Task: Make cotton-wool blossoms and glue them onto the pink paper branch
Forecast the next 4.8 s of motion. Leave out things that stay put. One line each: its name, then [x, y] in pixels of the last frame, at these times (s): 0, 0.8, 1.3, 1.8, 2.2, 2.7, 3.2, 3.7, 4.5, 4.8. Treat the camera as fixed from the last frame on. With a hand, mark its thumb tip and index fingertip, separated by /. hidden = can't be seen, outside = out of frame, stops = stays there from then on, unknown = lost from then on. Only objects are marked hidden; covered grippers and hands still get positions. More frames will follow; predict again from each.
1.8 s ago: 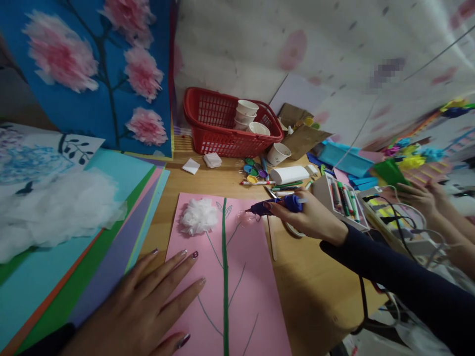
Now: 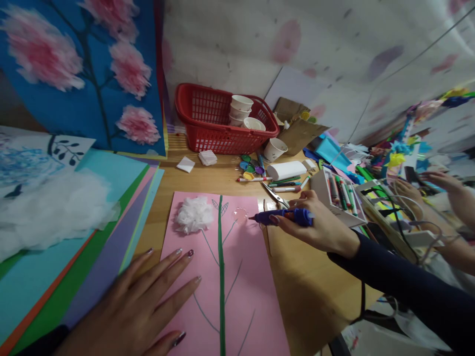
blue hot glue gun: [282, 217] [282, 223] [280, 222] [275, 222] [268, 218] [265, 216] [264, 212] [264, 208] [272, 205] [274, 206]
right hand: [273, 217]/[296, 231] [272, 226]/[293, 236] [269, 225]/[281, 234] [264, 224]/[286, 234] [259, 221]/[282, 232] [257, 216]/[280, 226] [253, 211]/[278, 221] [254, 208]/[279, 218] [264, 202]/[280, 214] [266, 203]/[284, 214]

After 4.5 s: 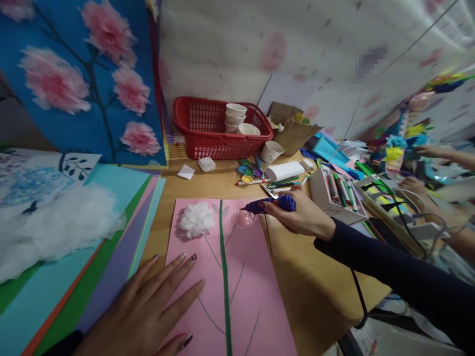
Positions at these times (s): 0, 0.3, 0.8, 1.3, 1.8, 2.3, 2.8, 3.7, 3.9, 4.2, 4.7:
blue hot glue gun: [270, 206] [272, 207] [279, 210] [281, 215] [283, 222] [282, 224] [279, 227] [277, 228] [277, 227] [275, 228] [270, 226]
right hand: [261, 203]/[279, 215] [264, 205]/[282, 215] [270, 209]/[293, 223] [273, 216]/[296, 227] [275, 224]/[295, 234] [274, 226]/[292, 236] [272, 230]/[285, 236] [269, 231]/[280, 238] [269, 229]/[279, 238] [268, 232]/[281, 238] [264, 230]/[284, 237]

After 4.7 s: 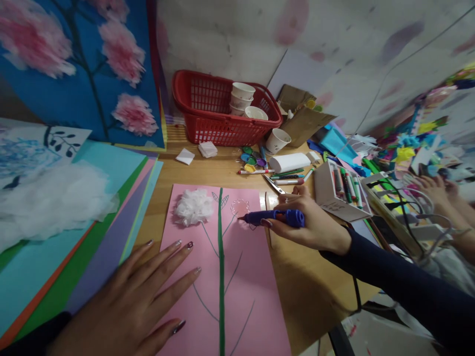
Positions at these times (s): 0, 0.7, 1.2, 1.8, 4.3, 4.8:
blue hot glue gun: [272, 218] [266, 212] [268, 210] [274, 217] [280, 200] [280, 201]
right hand: [266, 221]/[286, 230] [259, 214]/[274, 224] [259, 212]/[275, 224] [265, 220]/[281, 234] [272, 198]/[285, 221] [273, 198]/[286, 221]

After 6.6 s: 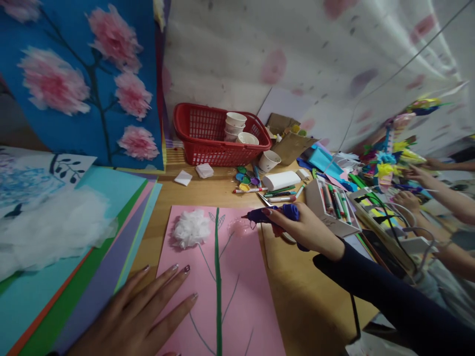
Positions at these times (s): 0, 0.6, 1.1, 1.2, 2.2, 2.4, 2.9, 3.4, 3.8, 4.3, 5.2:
blue hot glue gun: [271, 215] [270, 218] [275, 224] [275, 223] [261, 217] [260, 214] [260, 216] [257, 217] [255, 223] [257, 223] [259, 232]
right hand: [263, 209]/[277, 231] [266, 215]/[280, 237] [267, 222]/[282, 243] [268, 223]/[282, 243] [253, 213]/[269, 230] [253, 212]/[267, 229] [252, 213]/[268, 231] [251, 215]/[264, 230] [250, 221]/[268, 239] [249, 225]/[267, 244] [250, 230]/[266, 249]

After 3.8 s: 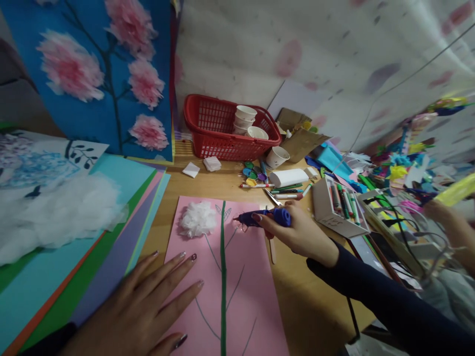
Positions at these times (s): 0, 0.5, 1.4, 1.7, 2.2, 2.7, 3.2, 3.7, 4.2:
blue hot glue gun: [263, 218] [265, 217] [267, 226] [269, 227] [271, 224] [269, 228] [276, 234] [285, 234] [290, 236]
right hand: [258, 215]/[275, 234] [257, 219]/[274, 238] [258, 224]/[273, 243] [259, 225]/[275, 244] [263, 221]/[276, 243] [263, 226]/[278, 247] [268, 230]/[282, 251] [276, 232]/[289, 251] [284, 232]/[295, 255]

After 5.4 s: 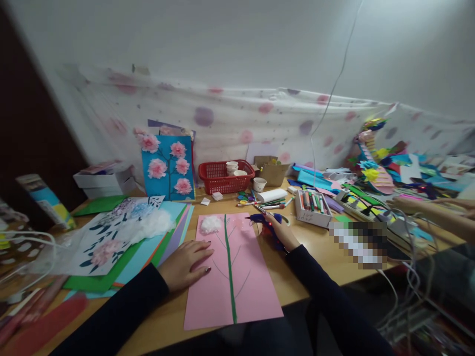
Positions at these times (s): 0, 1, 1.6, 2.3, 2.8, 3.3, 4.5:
blue hot glue gun: [266, 219] [260, 218] [261, 217] [251, 207] [247, 209] hidden [249, 209]
left hand: [208, 268]/[214, 253] [208, 268]/[214, 251] [213, 280]/[221, 255] stops
right hand: [264, 212]/[263, 224] [257, 211]/[259, 226] [258, 210]/[261, 225] [244, 202]/[252, 217] [241, 205]/[246, 215] unknown

